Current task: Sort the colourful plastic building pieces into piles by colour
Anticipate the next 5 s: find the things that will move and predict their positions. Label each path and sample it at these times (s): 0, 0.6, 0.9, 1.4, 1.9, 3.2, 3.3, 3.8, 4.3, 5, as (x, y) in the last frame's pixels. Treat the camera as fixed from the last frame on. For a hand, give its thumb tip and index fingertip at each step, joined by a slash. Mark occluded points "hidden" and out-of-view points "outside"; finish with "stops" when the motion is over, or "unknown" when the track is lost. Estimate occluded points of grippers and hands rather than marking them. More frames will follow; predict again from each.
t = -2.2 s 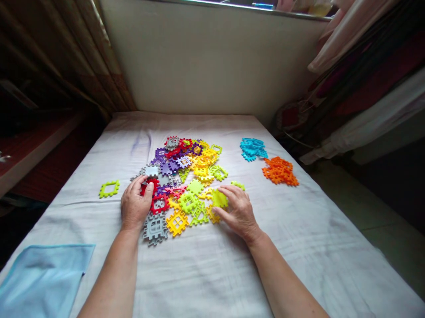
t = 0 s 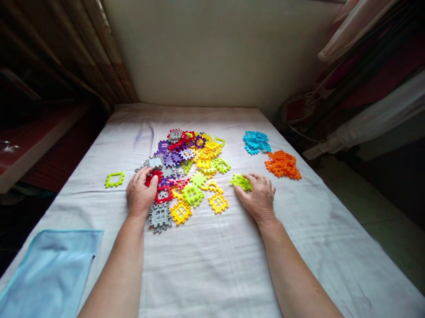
lime green window tile: (193, 194) (193, 194) (193, 194) (193, 194) (191, 193) (245, 176) (246, 177) (243, 177) (243, 177) hidden
lime green tile with round hole: hidden hidden hidden hidden hidden (195, 197) (195, 197) (195, 197) (195, 197) (231, 175)
right hand: (237, 184)/(241, 177) (237, 184)/(232, 181) (242, 183)/(238, 180) (224, 189)/(220, 184) (188, 203)/(191, 190) (245, 177)/(249, 170) (245, 177)/(250, 170) (231, 180)/(232, 174) (193, 208)/(197, 198) (229, 183)/(234, 172)

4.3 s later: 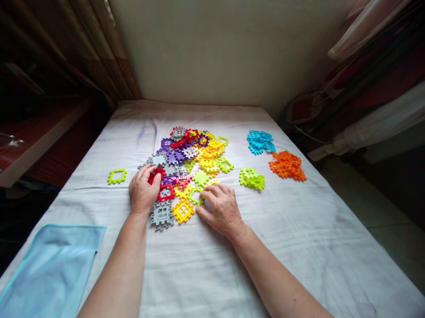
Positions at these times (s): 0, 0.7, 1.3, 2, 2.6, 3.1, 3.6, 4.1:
lime green tile with round hole: (197, 196) (235, 175) (241, 177) stops
yellow window tile: (221, 202) (221, 202) (221, 202) (215, 199) (206, 218) stops
yellow arch piece: (215, 185) (215, 185) (215, 185) (208, 190) (197, 196) stops
solid lime green tile: (201, 178) (201, 178) (201, 178) (201, 178) (201, 178) (200, 178) (205, 174) (195, 196)
right hand: (196, 207)/(199, 198) (232, 183)/(238, 172) (240, 182)/(246, 174) (208, 196)/(206, 192) (202, 188)/(200, 187) (201, 185)/(203, 181) (209, 176)/(208, 178) (207, 181)/(205, 179)

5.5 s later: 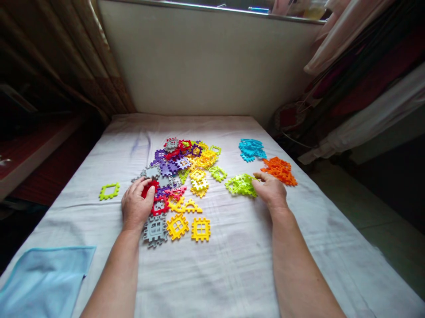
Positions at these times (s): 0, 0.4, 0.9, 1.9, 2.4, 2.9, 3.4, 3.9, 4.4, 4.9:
lime green cut-out tile: (218, 174) (218, 174) (218, 174) (218, 174) (218, 174) (218, 174) (218, 174) (218, 174) (218, 174) (210, 199)
right hand: (254, 181)/(252, 175) (241, 177)/(238, 168) (208, 145)/(213, 142) (168, 155)/(173, 145) (182, 183)/(178, 174) (211, 214)/(205, 201) (222, 201)/(223, 189) (250, 189)/(255, 181) (219, 195)/(220, 185) (208, 203)/(207, 194)

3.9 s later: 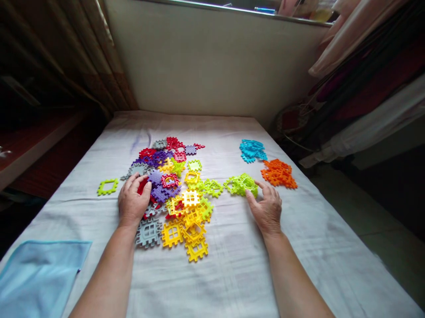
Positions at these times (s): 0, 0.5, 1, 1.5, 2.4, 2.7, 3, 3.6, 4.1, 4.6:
lime green cut-out tile: (212, 188) (212, 188) (208, 198) (244, 184) (246, 183) hidden hidden hidden hidden hidden
lime green triangular piece: hidden hidden hidden hidden (196, 193) (198, 195) (198, 195) (222, 183) (228, 183) (227, 182)
right hand: (249, 190)/(254, 182) (218, 195)/(219, 185) (207, 202)/(206, 194) (241, 186)/(244, 180) (212, 197)/(211, 190) (202, 203)/(201, 199) (202, 201)/(201, 201) (228, 189)/(226, 190) (235, 187)/(233, 189) (224, 190)/(222, 193)

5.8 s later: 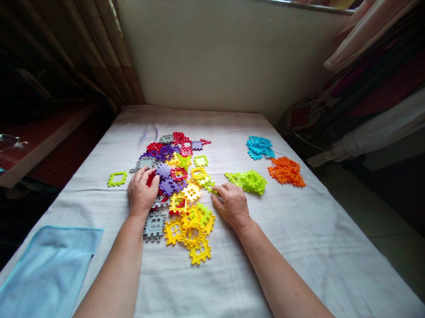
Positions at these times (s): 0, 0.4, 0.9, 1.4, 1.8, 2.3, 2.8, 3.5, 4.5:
lime green triangular piece: (210, 186) (222, 180) (234, 179) (234, 178) (234, 178) (234, 178) (234, 178) hidden hidden
lime green window tile: (205, 214) (205, 214) (205, 214) (205, 214) (205, 213) (209, 197) (249, 174) (247, 174) hidden
right hand: (213, 194)/(212, 191) (228, 186)/(225, 188) (242, 182)/(241, 183) (214, 198)/(215, 202) (203, 222)/(202, 207) (214, 197)/(213, 197) (254, 174)/(256, 171) (227, 188)/(221, 186) (194, 203)/(196, 207)

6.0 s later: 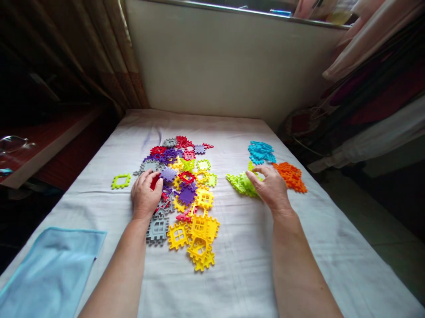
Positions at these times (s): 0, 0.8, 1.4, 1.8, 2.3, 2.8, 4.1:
lime green lattice tile: (252, 171) (244, 177) stops
lime green square tile: (188, 165) (188, 165) (188, 165) (185, 166) (192, 172) (192, 177) (187, 178)
left hand: (159, 179)/(159, 173) (160, 179)/(159, 173) (159, 180)/(159, 174) (159, 180)/(159, 174) (160, 179)/(159, 173) (169, 178)/(169, 172) (188, 184)/(186, 183)
right hand: (247, 170)/(250, 173) (254, 173)/(254, 172) (195, 180)/(194, 169) (187, 172)/(185, 168) (197, 173)/(201, 173) (199, 178)/(203, 176) (183, 191)/(183, 184)

